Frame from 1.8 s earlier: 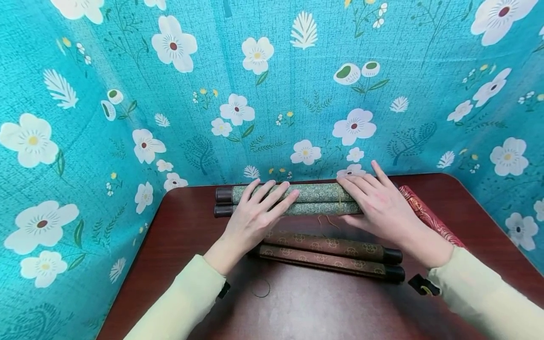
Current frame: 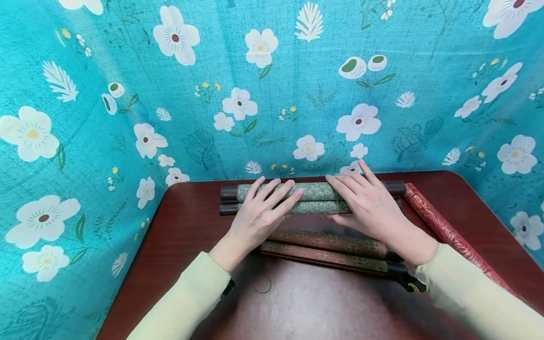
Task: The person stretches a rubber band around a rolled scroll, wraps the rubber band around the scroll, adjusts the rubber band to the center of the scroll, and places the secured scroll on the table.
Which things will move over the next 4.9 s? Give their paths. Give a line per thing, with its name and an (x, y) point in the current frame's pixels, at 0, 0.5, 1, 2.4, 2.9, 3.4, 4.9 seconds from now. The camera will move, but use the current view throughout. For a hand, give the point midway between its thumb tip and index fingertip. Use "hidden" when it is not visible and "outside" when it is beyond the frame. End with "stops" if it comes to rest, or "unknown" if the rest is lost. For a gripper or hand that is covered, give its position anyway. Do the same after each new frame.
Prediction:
yellow rubber band: (337, 201) (336, 200) (334, 203) (330, 203) (325, 201) stops

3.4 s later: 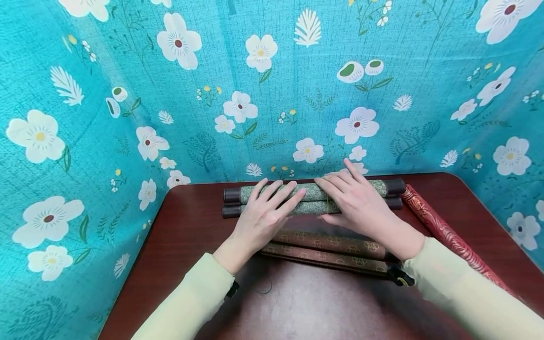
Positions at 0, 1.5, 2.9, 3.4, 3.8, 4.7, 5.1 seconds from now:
yellow rubber band: (328, 204) (325, 206) (322, 203) (323, 208) (322, 206) (318, 204) (316, 210)

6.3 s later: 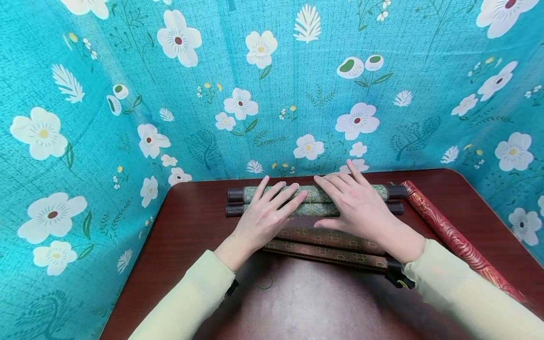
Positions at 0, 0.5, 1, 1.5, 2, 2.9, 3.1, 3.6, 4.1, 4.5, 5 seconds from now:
green patterned scroll: (315, 200) (303, 192) (293, 187) (299, 182) (300, 187) stops
left hand: (303, 206) (289, 199) (287, 192) (296, 186) (297, 190) (291, 187) (290, 183) (286, 185) (284, 195) (281, 203) (282, 212)
right hand: (321, 202) (329, 205) (330, 220) (333, 228) (336, 233) (341, 232) (340, 228) (341, 216) (340, 213) (340, 210) (340, 217)

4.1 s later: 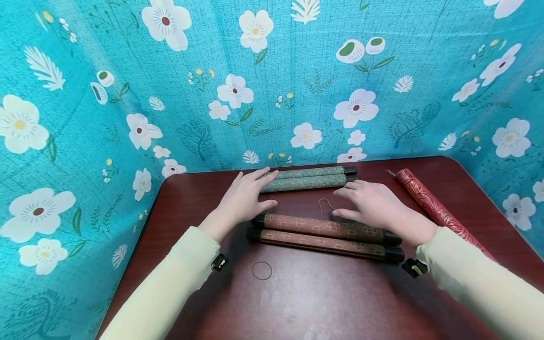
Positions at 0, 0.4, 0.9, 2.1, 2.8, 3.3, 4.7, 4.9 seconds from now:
yellow rubber band: (326, 206) (326, 206) (326, 206) (323, 206) (319, 197) (315, 199) stops
left hand: (282, 187) (279, 195) (280, 205) (285, 215) (294, 208) (308, 195) stops
right hand: (339, 204) (339, 201) (339, 208) (334, 203) (325, 185) (321, 184) (325, 188) (325, 189)

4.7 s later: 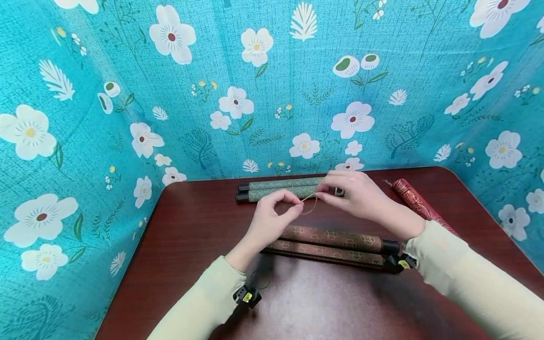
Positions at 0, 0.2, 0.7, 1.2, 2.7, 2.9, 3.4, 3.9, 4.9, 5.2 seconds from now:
brown patterned scroll: (320, 245) (320, 245) (320, 245) (320, 245) (320, 242) (320, 242) (321, 243) (321, 241) (342, 210) (340, 210)
yellow rubber band: (309, 203) (308, 204) (306, 201) (307, 207) (289, 188) (287, 188) (284, 194) (278, 198) (263, 201) (264, 201)
left hand: (307, 206) (305, 206) (302, 202) (312, 214) (298, 187) (295, 187) (292, 193) (286, 197) (269, 200) (270, 201)
right hand: (323, 195) (322, 197) (317, 201) (317, 205) (326, 243) (329, 244) (333, 246) (335, 241) (356, 213) (355, 211)

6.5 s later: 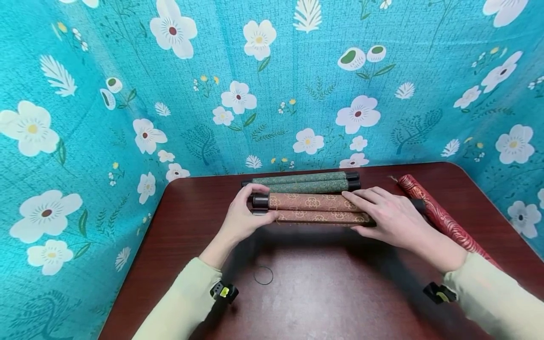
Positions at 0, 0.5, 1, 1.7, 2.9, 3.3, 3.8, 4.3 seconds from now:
brown patterned scroll: (337, 210) (337, 202) (337, 195) (337, 187) (334, 174) (334, 174) (330, 182) (326, 186)
yellow rubber band: (269, 201) (269, 197) (276, 192) (285, 197) (285, 184) (284, 184) (282, 165) (274, 171)
left hand: (278, 202) (273, 201) (281, 199) (295, 218) (284, 203) (287, 198) (269, 181) (271, 175)
right hand: (352, 210) (349, 202) (350, 196) (349, 190) (351, 178) (351, 177) (348, 186) (342, 192)

